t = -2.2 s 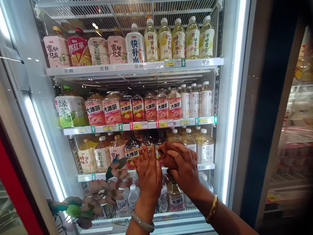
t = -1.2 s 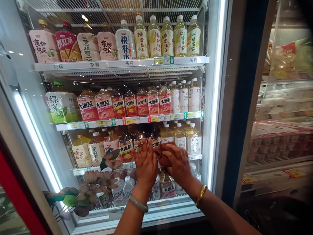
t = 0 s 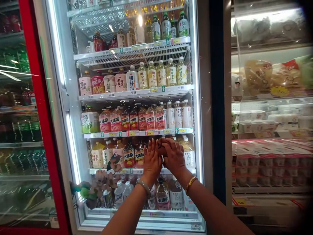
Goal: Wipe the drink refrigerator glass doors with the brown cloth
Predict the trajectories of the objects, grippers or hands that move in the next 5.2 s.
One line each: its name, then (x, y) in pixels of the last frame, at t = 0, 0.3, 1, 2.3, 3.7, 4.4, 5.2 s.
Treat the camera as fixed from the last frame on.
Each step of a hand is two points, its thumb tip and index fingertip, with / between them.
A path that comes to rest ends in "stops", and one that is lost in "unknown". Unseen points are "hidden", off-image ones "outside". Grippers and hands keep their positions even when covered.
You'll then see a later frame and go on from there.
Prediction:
brown cloth: (162, 149) (165, 152) (155, 112) (148, 89) (116, 44) (93, 27) (72, 32)
left hand: (157, 154)/(158, 141) (157, 150)/(157, 138) (152, 121)/(150, 108) (146, 96)/(144, 84) (114, 51)/(113, 35) (94, 48)/(94, 34) (74, 44)/(71, 27)
right hand: (166, 153)/(163, 144) (170, 155)/(165, 145) (157, 116)/(157, 108) (149, 90)/(145, 82) (116, 50)/(112, 40) (93, 35)/(90, 21) (75, 37)/(69, 27)

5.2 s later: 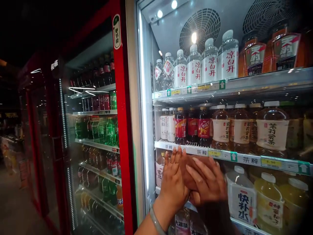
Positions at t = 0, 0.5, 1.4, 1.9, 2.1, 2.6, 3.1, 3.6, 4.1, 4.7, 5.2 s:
brown cloth: (192, 171) (153, 149) (127, 95) (127, 50) (129, 60) (129, 72) (129, 93) (129, 108) (130, 129) (133, 147) (135, 168)
left hand: (185, 173)/(185, 152) (153, 152)/(152, 133) (131, 98)/(129, 83) (127, 73)/(126, 61) (128, 77)/(129, 67) (130, 85)/(129, 70) (129, 102)/(130, 86) (132, 114)/(131, 98) (132, 134)/(133, 117) (133, 155)/(136, 138) (139, 175)/(141, 158)
right hand: (196, 178)/(191, 168) (160, 154)/(153, 142) (129, 96)/(124, 89) (124, 42)/(126, 44) (124, 53)/(126, 52) (126, 65)/(128, 67) (126, 90)/(128, 87) (130, 109)/(129, 106) (133, 132)/(128, 127) (136, 153)/(132, 145) (139, 177)/(132, 168)

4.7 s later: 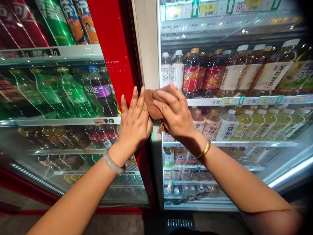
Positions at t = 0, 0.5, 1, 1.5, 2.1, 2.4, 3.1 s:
brown cloth: (155, 104) (154, 131) (156, 143) (155, 155) (159, 169) (161, 182) (162, 185)
left hand: (149, 117)/(150, 92) (154, 137)/(153, 120) (155, 151)/(156, 138) (157, 161)/(156, 149) (158, 172)/(156, 165) (161, 183)/(160, 174) (159, 193)/(160, 182)
right hand: (161, 111)/(152, 101) (160, 138)/(152, 132) (160, 149)/(154, 143) (160, 159)/(156, 154) (163, 173)/(159, 171) (163, 182)/(162, 179) (163, 191)/(161, 189)

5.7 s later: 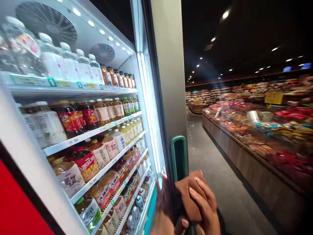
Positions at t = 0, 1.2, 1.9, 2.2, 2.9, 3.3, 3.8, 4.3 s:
brown cloth: (190, 195) hidden (187, 105) (186, 103) (194, 66) (196, 31) (186, 28) (176, 38)
silver-framed glass refrigerator door: (165, 121) (181, 119) (168, 103) stops
left hand: (187, 226)/(167, 184) (186, 131)/(191, 117) (183, 124)/(183, 102) (179, 119)/(180, 97) (191, 71)/(192, 55) (189, 45)/(189, 33) (181, 32)/(181, 22) (171, 42)/(172, 33)

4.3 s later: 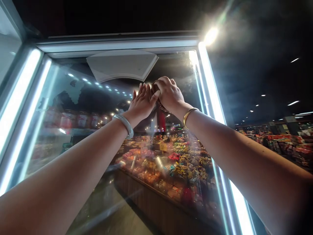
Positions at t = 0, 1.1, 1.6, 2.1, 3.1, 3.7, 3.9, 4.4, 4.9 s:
brown cloth: (157, 91) hidden (154, 83) (142, 87) (130, 89) (118, 90) (107, 102) (99, 98) (88, 99)
left hand: (158, 92)/(149, 85) (173, 81)/(163, 74) (156, 85)/(148, 78) (142, 89)/(135, 80) (122, 93)/(120, 82) (108, 98)/(107, 85) (106, 101)/(106, 88) (93, 102)/(93, 90) (90, 106)/(91, 93)

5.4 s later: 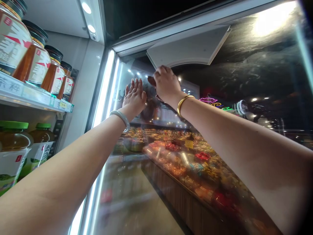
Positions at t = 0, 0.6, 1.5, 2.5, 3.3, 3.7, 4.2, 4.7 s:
brown cloth: (153, 82) (143, 99) (149, 110) (169, 111) (203, 122) (212, 132) (236, 128) (278, 133)
left hand: (144, 92)/(141, 80) (140, 103)/(137, 92) (149, 122)/(148, 107) (171, 121)/(171, 104) (189, 132)/(188, 112) (197, 140)/(196, 118) (223, 143)/(220, 119) (259, 152)/(251, 124)
right hand: (158, 83)/(154, 78) (144, 101)/(137, 96) (157, 110)/(148, 104) (177, 117)/(169, 106) (212, 126)/(198, 113) (222, 134)/(205, 121) (244, 134)/(225, 118) (288, 140)/(264, 122)

